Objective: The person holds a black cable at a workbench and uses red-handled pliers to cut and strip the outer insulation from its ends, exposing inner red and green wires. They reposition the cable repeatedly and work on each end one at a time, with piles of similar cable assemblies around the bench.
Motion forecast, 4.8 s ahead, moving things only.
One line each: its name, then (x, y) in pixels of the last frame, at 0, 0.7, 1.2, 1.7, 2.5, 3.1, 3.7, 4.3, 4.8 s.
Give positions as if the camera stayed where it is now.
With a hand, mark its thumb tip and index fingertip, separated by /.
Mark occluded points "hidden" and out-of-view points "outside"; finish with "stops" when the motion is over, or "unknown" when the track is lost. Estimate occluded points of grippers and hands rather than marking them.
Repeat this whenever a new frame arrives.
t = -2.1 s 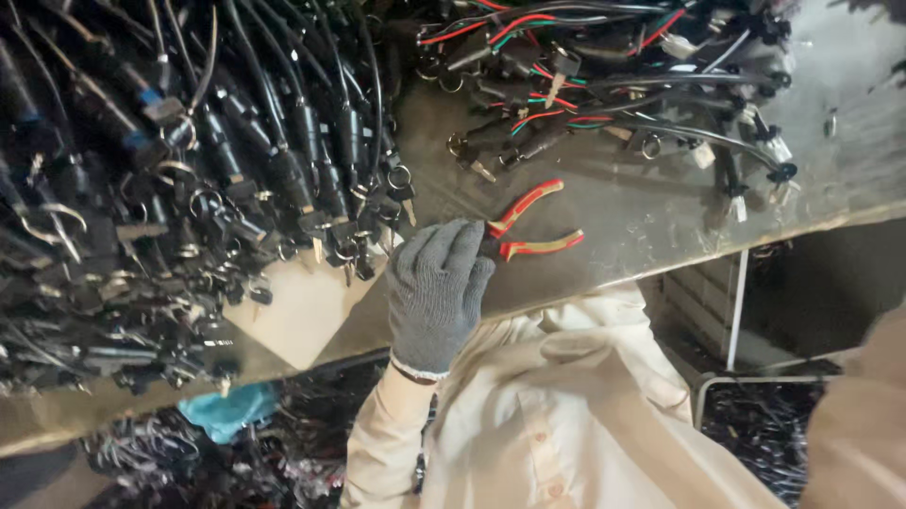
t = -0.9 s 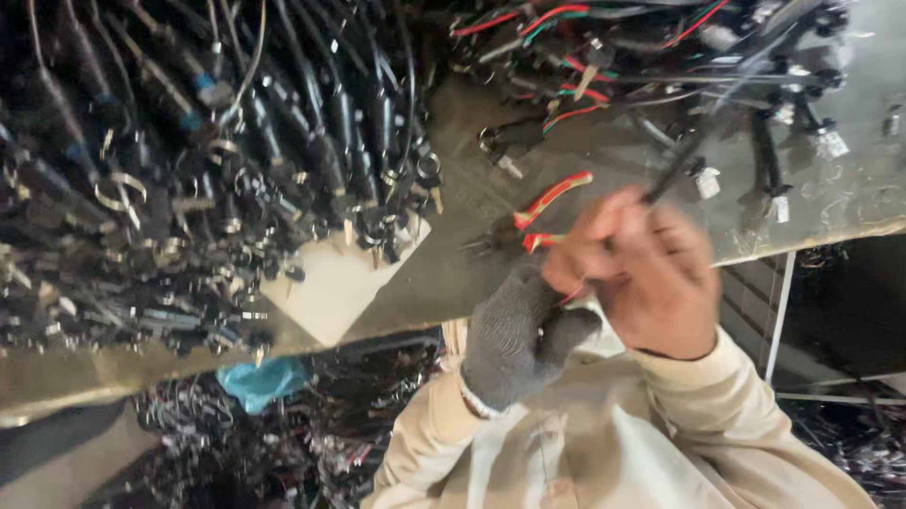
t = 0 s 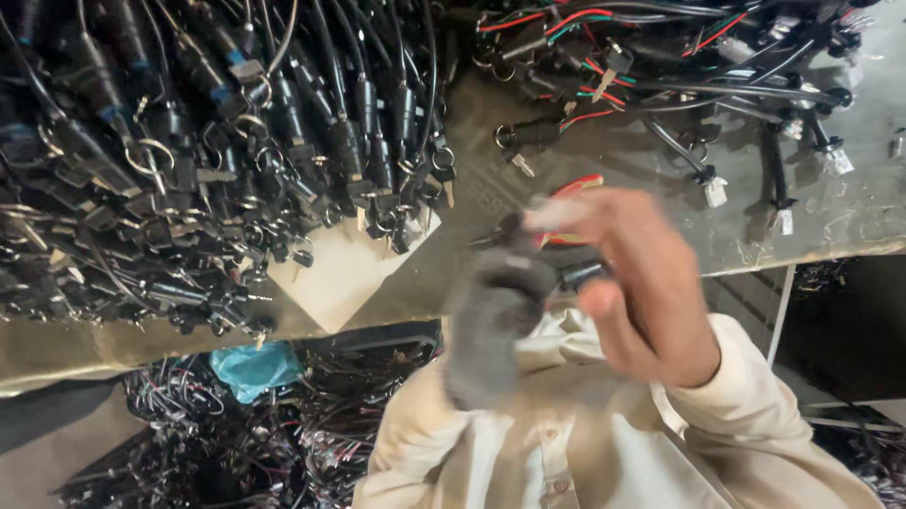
red and yellow handled pliers: (545, 223) (545, 223) (545, 223) (545, 223) (545, 223) (545, 223) (572, 260) (558, 271) (560, 283)
black cable with key switch: (552, 280) (534, 215) (441, 287) (428, 253) (455, 357) (439, 184) (560, 196) (566, 206) (564, 203)
left hand: (536, 311)/(542, 273) (482, 289)/(530, 295) (520, 287)/(489, 249) (515, 273)/(495, 244) (544, 352)/(542, 326) (495, 265)/(506, 230) (516, 306)/(524, 271) (530, 318)/(510, 250) (521, 299)/(494, 256)
right hand: (578, 305)/(559, 260) (634, 179)/(571, 155) (548, 281)/(536, 246) (546, 286)/(527, 247) (538, 358)/(526, 352) (525, 302)/(537, 231) (557, 273)/(557, 241) (547, 279)/(550, 248) (559, 291)/(571, 268)

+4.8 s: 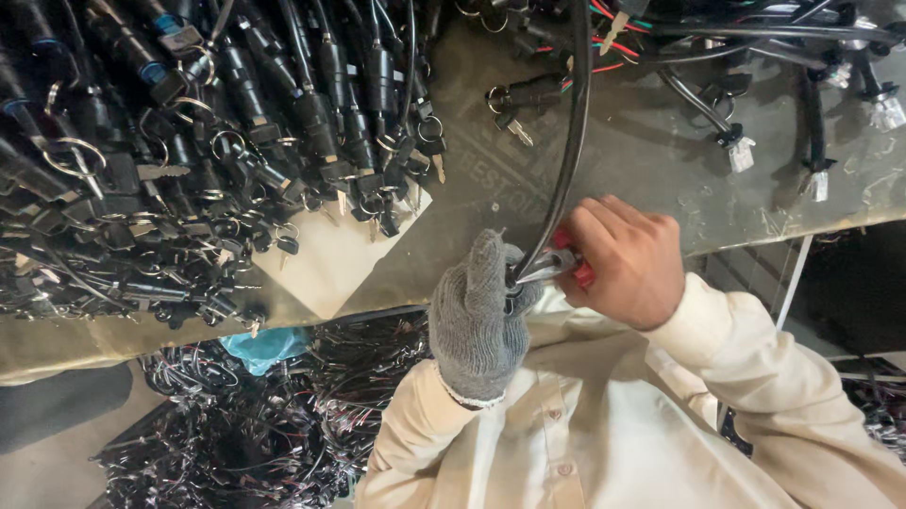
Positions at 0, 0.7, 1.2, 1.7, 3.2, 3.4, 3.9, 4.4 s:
red and yellow handled pliers: (563, 260) (568, 267) (543, 244) (558, 168) stops
black cable with key switch: (568, 170) (608, 208) (567, 147) hidden hidden hidden hidden hidden
black cable with key switch: hidden hidden hidden hidden (628, 223) (608, 226) (437, 209) hidden
pile of black key switch cables: (205, 141) (205, 141) (205, 141) (205, 141) (205, 141) (205, 141) (205, 141) (154, 106)
left hand: (522, 277)/(490, 234) (530, 313)/(537, 247) (510, 268)/(473, 210) (472, 182)/(374, 72) (530, 221)/(544, 196) (574, 263)/(590, 229) (512, 242)/(533, 191) (444, 85)/(437, 36)
right hand: (564, 265)/(576, 241) (540, 259)/(548, 235) (547, 248)/(552, 224) outside (632, 252)/(590, 285) (601, 318)/(555, 316) (546, 258)/(570, 228) outside

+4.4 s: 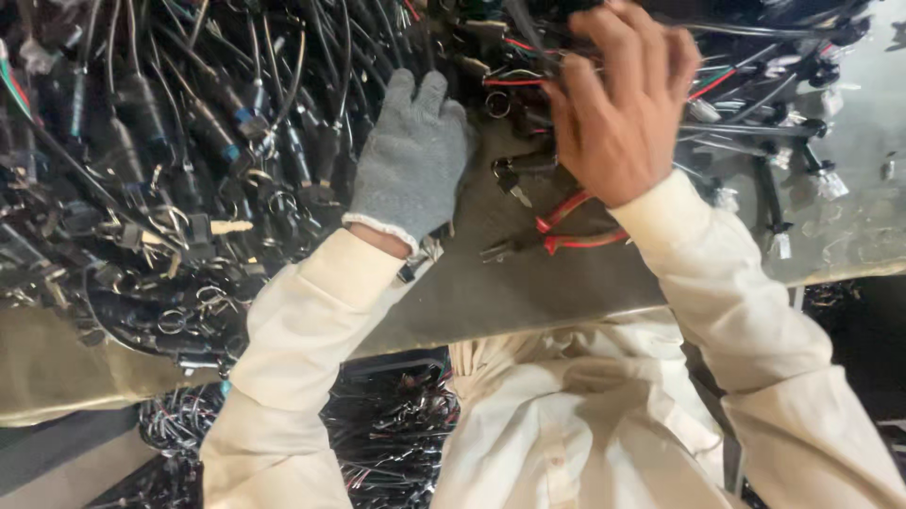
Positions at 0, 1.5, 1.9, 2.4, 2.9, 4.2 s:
black cable with key switch: hidden (555, 72) (500, 301) (682, 407) (507, 258) (514, 196)
pile of black key switch cables: (219, 177) (91, 198) (148, 218) stops
left hand: (456, 162)/(451, 125) (212, 226)/(198, 205) (452, 302)/(481, 269) (653, 430)/(665, 416) (513, 326)/(537, 300) (524, 294)/(512, 263)
right hand: (571, 89)/(583, 71) (592, 106)/(595, 87) (512, 320)/(514, 298) (845, 444)/(715, 425) (597, 235)/(589, 203) (543, 286)/(535, 283)

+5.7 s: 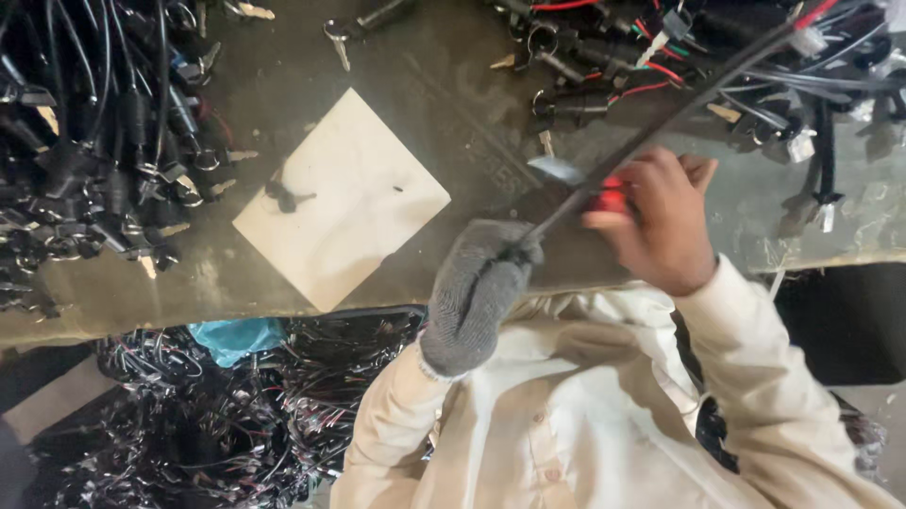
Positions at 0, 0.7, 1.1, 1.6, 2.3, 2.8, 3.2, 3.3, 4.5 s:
red and yellow handled pliers: (600, 188) (553, 263) (546, 262) (557, 257) (565, 270) (536, 235) (582, 180) stops
black cable with key switch: (623, 153) (653, 197) (587, 162) (616, 162) (670, 249) (588, 158) hidden hidden hidden
left hand: (521, 277)/(517, 220) (544, 328)/(540, 251) (531, 295)/(487, 224) (509, 269)/(483, 219) (540, 335)/(547, 249) (484, 258)/(442, 205) (430, 207)/(372, 149) (448, 208)/(398, 147) (359, 257)/(425, 215)
right hand: (577, 225)/(603, 181) (523, 255)/(566, 237) (534, 265)/(538, 232) (558, 266)/(569, 240) (512, 268)/(551, 248) (530, 253)/(555, 198) unknown

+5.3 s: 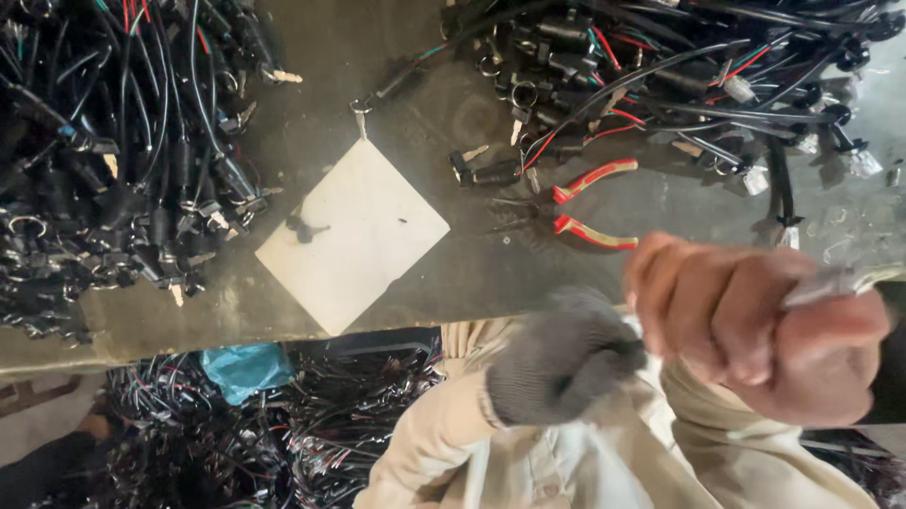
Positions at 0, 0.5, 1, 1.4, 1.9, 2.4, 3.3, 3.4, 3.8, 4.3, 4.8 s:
red and yellow handled pliers: (568, 208) (568, 208) (568, 208) (568, 208) (568, 208) (568, 208) (611, 217) (644, 228) (557, 277) (545, 274) (557, 280)
black cable with key switch: (644, 336) (421, 248) (432, 308) (426, 276) (445, 218) (449, 317) (530, 177) (547, 175) (629, 190) (545, 183) (568, 176)
left hand: (616, 366)/(614, 362) (505, 278)/(494, 250) (524, 304)/(503, 281) (541, 293)/(516, 265) (547, 281)/(530, 243) (545, 362)/(552, 332) (506, 293)/(515, 266) (509, 303)/(515, 271) (527, 327)/(523, 270) (531, 310)/(487, 250) (513, 303)/(492, 255)
right hand: (866, 274)/(815, 337) (525, 301)/(515, 267) (552, 301)/(554, 245) (544, 301)/(545, 257) (551, 282)/(535, 276) (549, 348)/(508, 320) (584, 255)/(590, 196) (586, 276)/(578, 222) (528, 273)/(565, 255) (539, 291)/(548, 252) (557, 293)/(569, 273)

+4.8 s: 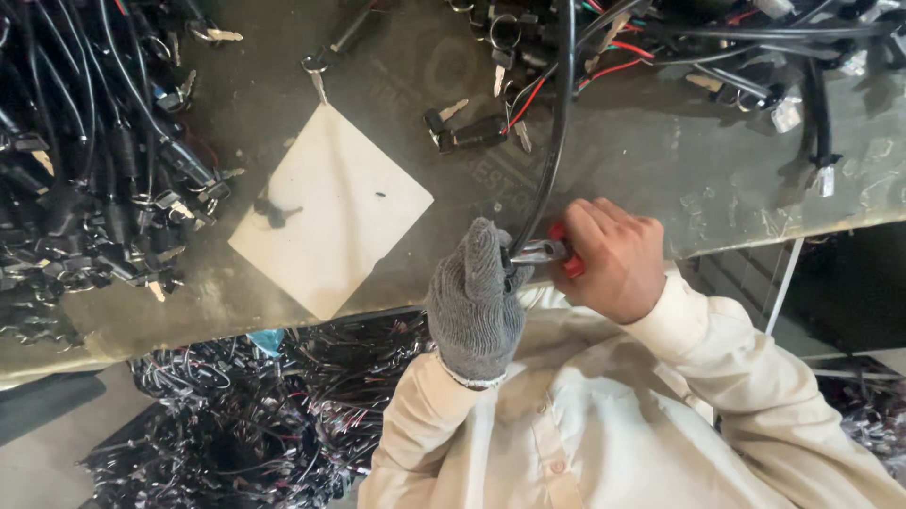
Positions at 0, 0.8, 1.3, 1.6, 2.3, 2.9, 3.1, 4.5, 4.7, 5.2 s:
red and yellow handled pliers: (553, 250) (554, 255) (573, 180) (661, 153) stops
black cable with key switch: (558, 134) (606, 158) (273, 120) (217, 68) stops
black cable with key switch: hidden hidden hidden hidden (638, 107) (469, 284) (392, 283) (386, 260) (394, 212) (497, 136)
left hand: (509, 272)/(479, 226) (529, 310)/(527, 233) (368, 196)/(254, 175) (534, 152)/(494, 80) (527, 224)/(548, 206) (424, 285)/(451, 261) (471, 302)/(492, 287) (514, 264)/(482, 232) (523, 262)/(493, 231) (526, 256)/(492, 208)
right hand: (557, 256)/(568, 235) (532, 265)/(538, 221) (529, 214)/(578, 156) (524, 214)/(576, 145) (593, 207)/(585, 199) (484, 301)/(505, 282) (521, 330)/(541, 280) (540, 260)/(520, 220) (542, 266)/(531, 221) (549, 247)/(532, 241)

